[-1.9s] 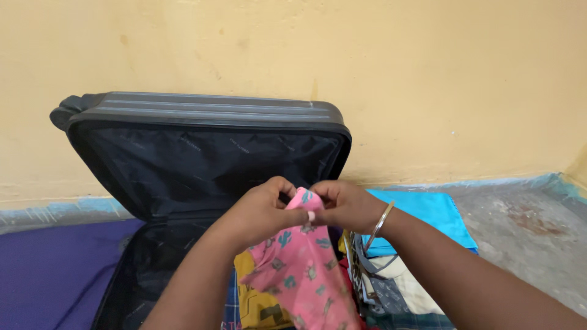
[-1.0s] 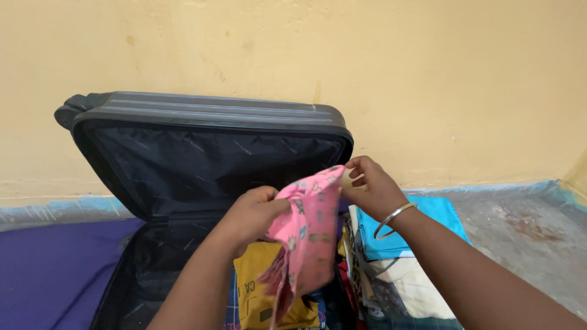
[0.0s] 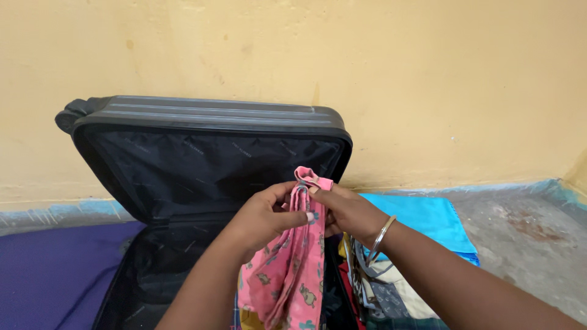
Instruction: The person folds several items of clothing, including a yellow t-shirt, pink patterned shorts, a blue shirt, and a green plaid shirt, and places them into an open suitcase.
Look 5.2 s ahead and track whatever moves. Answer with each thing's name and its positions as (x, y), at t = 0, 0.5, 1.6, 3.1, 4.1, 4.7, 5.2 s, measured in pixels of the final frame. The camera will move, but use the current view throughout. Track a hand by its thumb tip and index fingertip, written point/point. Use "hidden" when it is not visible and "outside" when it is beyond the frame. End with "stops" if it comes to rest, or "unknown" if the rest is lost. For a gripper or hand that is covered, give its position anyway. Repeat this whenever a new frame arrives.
pink patterned shorts: (289, 257) (300, 246) (284, 244) (300, 199) (285, 239) (305, 253) (319, 231)
left hand: (308, 219)/(310, 190) (294, 200)/(300, 189) (314, 201)/(310, 193) (265, 176)/(272, 168) (306, 194)/(311, 183) (321, 219)/(313, 196) (272, 262)/(273, 246)
right hand: (315, 191)/(302, 194) (313, 187)/(305, 197) (305, 215)/(290, 202) (360, 159)/(351, 163) (327, 223)/(327, 167) (321, 213)/(315, 194) (333, 193)/(340, 183)

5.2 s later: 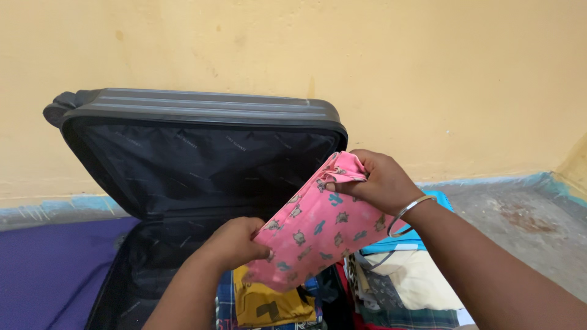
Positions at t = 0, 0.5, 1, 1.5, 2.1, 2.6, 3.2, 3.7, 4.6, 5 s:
pink patterned shorts: (316, 227) (292, 217) (279, 260) (260, 251) (251, 252) (251, 257) (250, 310) stops
bright blue shirt: (404, 229) (404, 229) (404, 229) (404, 229) (404, 229) (404, 229) (404, 229) (404, 229) (408, 212) (399, 203)
left hand: (269, 258)/(270, 242) (243, 220)/(236, 211) (242, 280)/(239, 274) (222, 271)/(227, 266) (219, 277)/(221, 271) (243, 261)/(241, 241) (315, 235)/(307, 208) (376, 258)/(376, 228) (375, 258)/(379, 227) (366, 217)/(351, 212)
right hand: (330, 188)/(336, 178) (329, 191)/(332, 183) (321, 230)/(324, 224) (296, 227)/(300, 218) (288, 222)/(289, 207) (276, 247)/(274, 221) (320, 236)/(314, 209) (403, 254)/(393, 226) (413, 234)/(403, 227) (405, 188)/(403, 179)

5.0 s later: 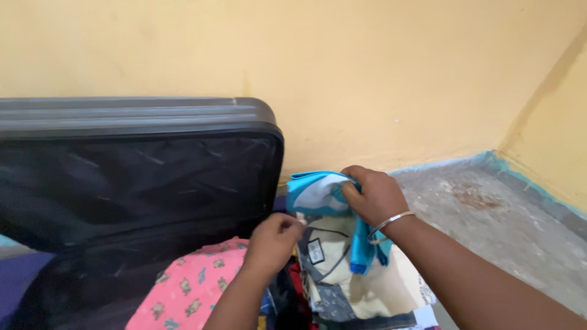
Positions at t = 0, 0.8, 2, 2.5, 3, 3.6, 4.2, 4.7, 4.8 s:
bright blue shirt: (341, 204) (193, 260) (199, 245) (209, 245) (221, 279) (222, 290) (227, 290) (213, 300) (217, 295)
left hand: (307, 224)/(294, 218) (175, 219)/(198, 209) (161, 198)/(177, 186) (146, 192)/(157, 187) (213, 215)/(208, 238) (216, 233)/(226, 230) (213, 225)/(229, 230) (223, 227)/(234, 231) (214, 223)/(226, 223)
right hand: (346, 187)/(345, 177) (204, 238)/(200, 202) (242, 296)/(226, 267) (240, 227)/(244, 231) (245, 187)/(242, 199) (226, 195)/(230, 205) (239, 220)/(242, 213) (218, 251)/(210, 214) (215, 255)/(212, 208)

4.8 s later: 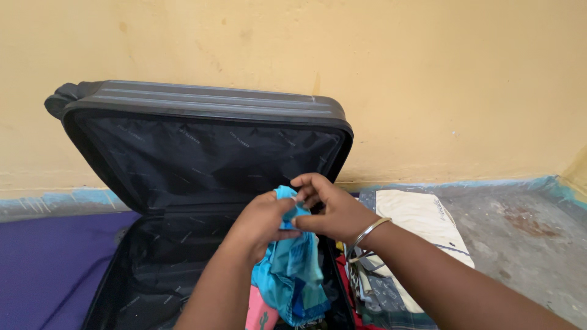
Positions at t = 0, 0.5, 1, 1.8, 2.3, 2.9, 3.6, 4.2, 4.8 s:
bright blue shirt: (292, 258) (294, 243) (297, 238) (304, 244) (290, 233) (286, 219) (284, 237) (282, 238) (287, 207)
left hand: (294, 198)/(301, 201) (283, 185)/(294, 184) (287, 189)/(284, 195) (324, 226)/(326, 216) (293, 151)/(281, 131) (286, 145)/(257, 122) (297, 156)/(276, 134) (291, 150)/(270, 126) (262, 137)/(222, 115)
right hand: (296, 223)/(293, 185) (324, 202)/(315, 189) (334, 168)/(323, 158) (347, 154)/(342, 147) (313, 168)/(315, 164) (333, 179)/(336, 170) (296, 223)/(297, 218) (285, 230)/(287, 221) (327, 164)/(321, 153)

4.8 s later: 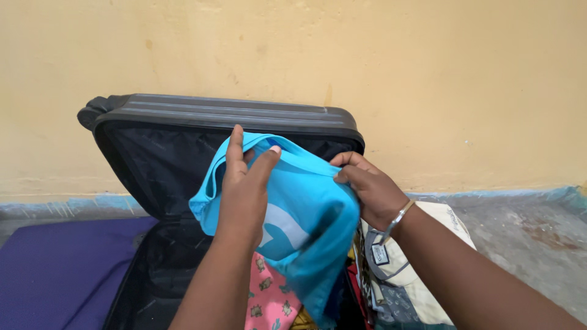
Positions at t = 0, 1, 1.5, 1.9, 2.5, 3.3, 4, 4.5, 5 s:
bright blue shirt: (298, 215) (304, 226) (318, 233) (320, 227) (316, 226) (325, 242) (319, 232) (307, 227) (299, 194)
left hand: (276, 148)/(238, 128) (258, 145)/(222, 129) (296, 197)/(287, 213) (266, 198)/(276, 227) (267, 174)/(268, 160) (270, 193)/(261, 173) (259, 187)/(260, 175) (261, 175)/(257, 170) (245, 178)/(241, 170)
right hand: (336, 174)/(331, 163) (332, 199)/(308, 198) (341, 167)/(328, 162) (358, 148)/(346, 145) (374, 175)/(365, 162) (384, 171)/(378, 166) (381, 171)/(378, 154) (373, 163)/(378, 159) (365, 166)/(364, 163)

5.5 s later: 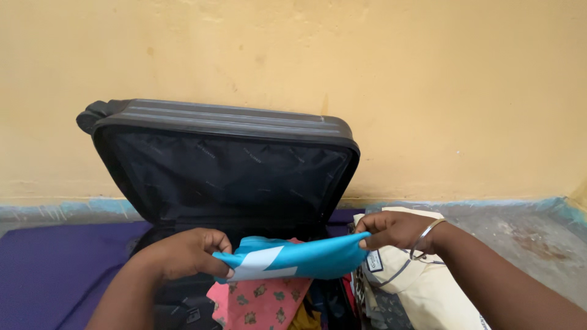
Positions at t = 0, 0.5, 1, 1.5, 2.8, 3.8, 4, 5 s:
bright blue shirt: (293, 258) (294, 265) (292, 263) (291, 263) (285, 280) (287, 260) (291, 240) (433, 223)
left hand: (229, 278)/(228, 264) (235, 285)/(236, 276) (244, 256)/(243, 250) (254, 238)/(250, 236) (252, 284)/(231, 280) (253, 247)/(252, 253) (252, 227)/(258, 229) (391, 229)/(379, 197)
right hand: (361, 245)/(358, 245) (355, 244)/(357, 244) (345, 235)/(348, 235) (337, 224)/(340, 223) (319, 282)/(330, 281) (319, 241)/(316, 246) (328, 221)/(324, 225) (484, 224)/(482, 215)

